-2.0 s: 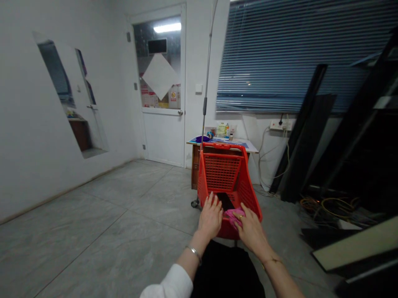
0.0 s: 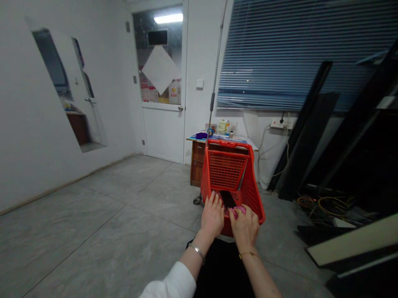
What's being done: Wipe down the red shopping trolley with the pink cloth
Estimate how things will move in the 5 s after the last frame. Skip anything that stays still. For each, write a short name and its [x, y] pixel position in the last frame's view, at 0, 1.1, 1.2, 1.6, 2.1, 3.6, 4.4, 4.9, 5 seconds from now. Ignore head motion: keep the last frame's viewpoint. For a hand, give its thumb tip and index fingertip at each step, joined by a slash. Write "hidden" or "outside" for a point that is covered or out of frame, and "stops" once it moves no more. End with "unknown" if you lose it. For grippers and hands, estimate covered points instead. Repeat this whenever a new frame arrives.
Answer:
pink cloth: [238, 211] [248, 211] [245, 210] [238, 208] [238, 210] [229, 207] [243, 209] [246, 210] [247, 209]
left hand: [222, 207]/[222, 200] [227, 210]/[226, 202] [227, 209]/[226, 202] [225, 209]/[225, 202] [225, 209]/[225, 201] [226, 211]/[226, 201] [229, 212]/[230, 202] stops
right hand: [232, 209]/[235, 209] [245, 211]/[246, 206] [244, 211]/[245, 206] [241, 213]/[240, 206] [238, 213]/[237, 205] [232, 213]/[231, 204] [243, 213]/[243, 205] stops

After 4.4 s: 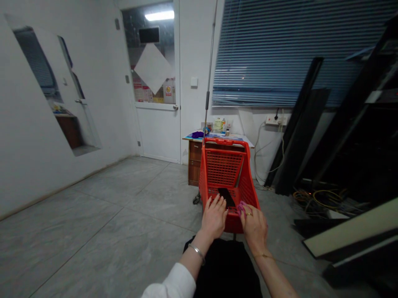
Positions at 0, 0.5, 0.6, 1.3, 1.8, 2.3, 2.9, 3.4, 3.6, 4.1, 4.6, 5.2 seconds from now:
red shopping trolley: [228, 183] [227, 183] [228, 183] [228, 183] [226, 182] [225, 183] [222, 180] [231, 183] [234, 183] [246, 193] [257, 208] [265, 209]
pink cloth: [241, 208] [244, 208] [245, 207] [233, 205] [245, 208] [240, 206] [204, 209] [220, 205] [222, 204] [208, 205] [225, 214] [222, 207]
left hand: [227, 211]/[228, 201] [227, 211]/[227, 201] [227, 211]/[228, 202] [225, 210]/[227, 202] [224, 209]/[227, 209] [216, 206]/[217, 209] [199, 199]/[202, 195] [204, 201]/[207, 208] [203, 200]/[207, 205] unknown
right hand: [241, 211]/[241, 204] [244, 212]/[243, 204] [244, 211]/[243, 203] [237, 212]/[236, 205] [248, 210]/[244, 204] [240, 207]/[240, 209] [204, 215]/[202, 204] [222, 205]/[219, 202] [226, 204]/[221, 200] [215, 205]/[209, 199] [221, 202]/[225, 200] [220, 212]/[218, 198]

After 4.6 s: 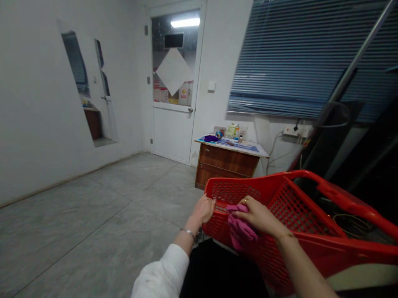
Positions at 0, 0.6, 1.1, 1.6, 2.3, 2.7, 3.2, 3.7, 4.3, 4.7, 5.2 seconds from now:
red shopping trolley: [274, 223] [284, 227] [285, 225] [284, 225] [285, 224] [283, 222] [284, 222] [273, 217] [266, 211] stops
pink cloth: [239, 225] [234, 217] [231, 212] [249, 220] [257, 224] [241, 211] [263, 217] [241, 209] [239, 208] [251, 208] [251, 208]
left hand: [216, 200]/[217, 209] [221, 204]/[223, 205] [225, 208]/[228, 208] [224, 208]/[226, 207] [231, 213]/[232, 202] [229, 212]/[230, 202] [230, 212]/[231, 201] [220, 208]/[221, 197] [225, 205]/[226, 195] stops
right hand: [235, 211]/[239, 210] [232, 221]/[231, 206] [233, 214]/[234, 208] [250, 216]/[251, 209] [257, 215]/[257, 208] [241, 212]/[243, 206] [261, 220]/[267, 208] [242, 211]/[244, 203] [240, 208]/[241, 202] [252, 209]/[254, 203] [254, 210]/[254, 202]

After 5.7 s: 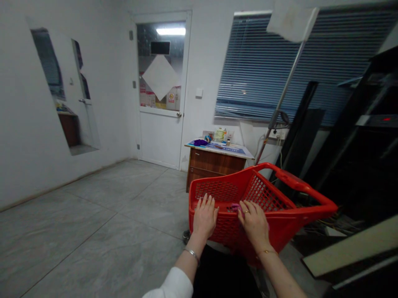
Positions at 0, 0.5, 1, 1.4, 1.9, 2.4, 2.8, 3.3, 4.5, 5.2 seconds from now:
red shopping trolley: [252, 208] [249, 206] [247, 206] [246, 206] [244, 204] [244, 204] [245, 205] [250, 211] [250, 209] [248, 208]
pink cloth: [238, 209] [231, 208] [226, 209] [249, 205] [235, 206] [223, 207] [244, 205] [218, 207] [227, 207] [232, 207]
right hand: [241, 210]/[241, 202] [234, 209]/[234, 202] [230, 209]/[230, 202] [251, 207]/[252, 199] [238, 206]/[238, 200] [228, 205]/[228, 200] [246, 201]/[248, 200] [223, 204]/[224, 203] [229, 206]/[231, 201] [235, 207]/[237, 200]

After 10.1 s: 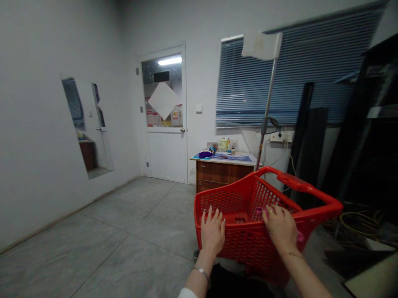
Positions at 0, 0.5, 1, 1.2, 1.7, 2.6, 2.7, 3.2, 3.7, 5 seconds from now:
pink cloth: [265, 213] [259, 212] [235, 217] [259, 211] [236, 218] [257, 213] [261, 213] [236, 218] [232, 219] [259, 213]
right hand: [266, 210]/[265, 208] [261, 210]/[260, 207] [239, 217]/[238, 211] [261, 209]/[263, 206] [239, 216]/[239, 212] [258, 211]/[260, 207] [262, 209]/[266, 205] [242, 216]/[241, 210] [235, 216]/[236, 211] [262, 211]/[261, 209]

